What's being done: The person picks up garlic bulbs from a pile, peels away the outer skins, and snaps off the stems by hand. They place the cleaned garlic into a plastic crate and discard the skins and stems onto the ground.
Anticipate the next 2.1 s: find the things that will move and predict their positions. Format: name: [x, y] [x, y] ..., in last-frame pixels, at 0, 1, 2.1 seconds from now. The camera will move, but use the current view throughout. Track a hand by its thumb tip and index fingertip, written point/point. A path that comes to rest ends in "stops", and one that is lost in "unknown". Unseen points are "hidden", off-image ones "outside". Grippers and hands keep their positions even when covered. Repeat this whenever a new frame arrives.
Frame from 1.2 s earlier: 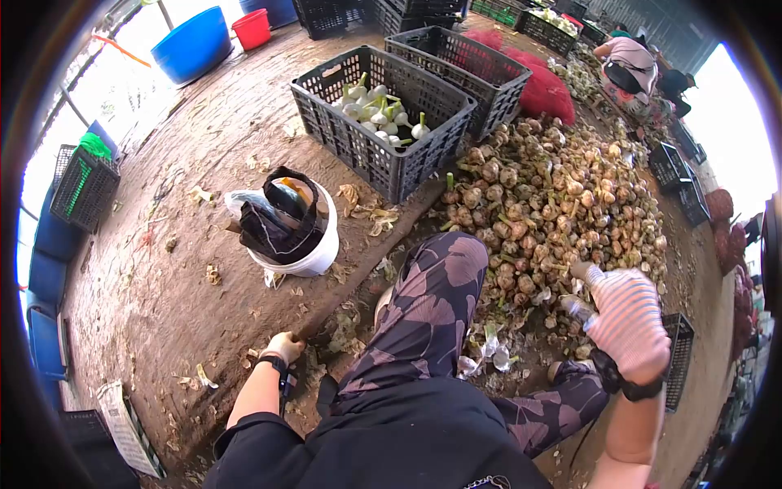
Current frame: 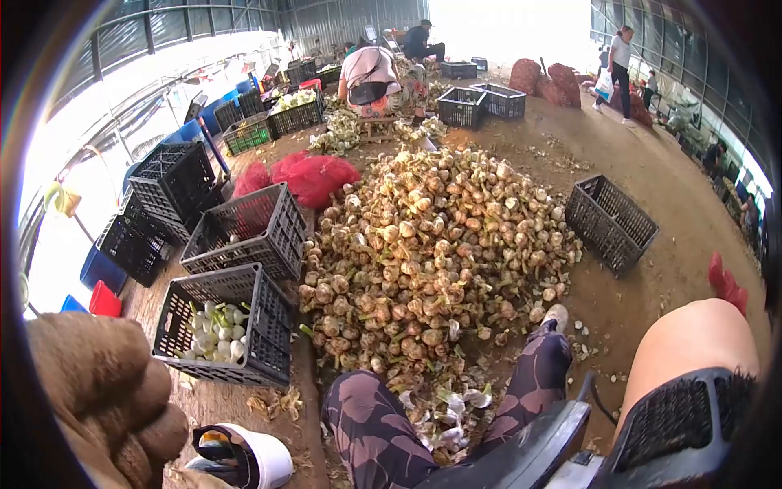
left hand: [346, 488]/[337, 485] outside outside
right hand: outside [594, 211]/[590, 190] [552, 222]/[543, 202]

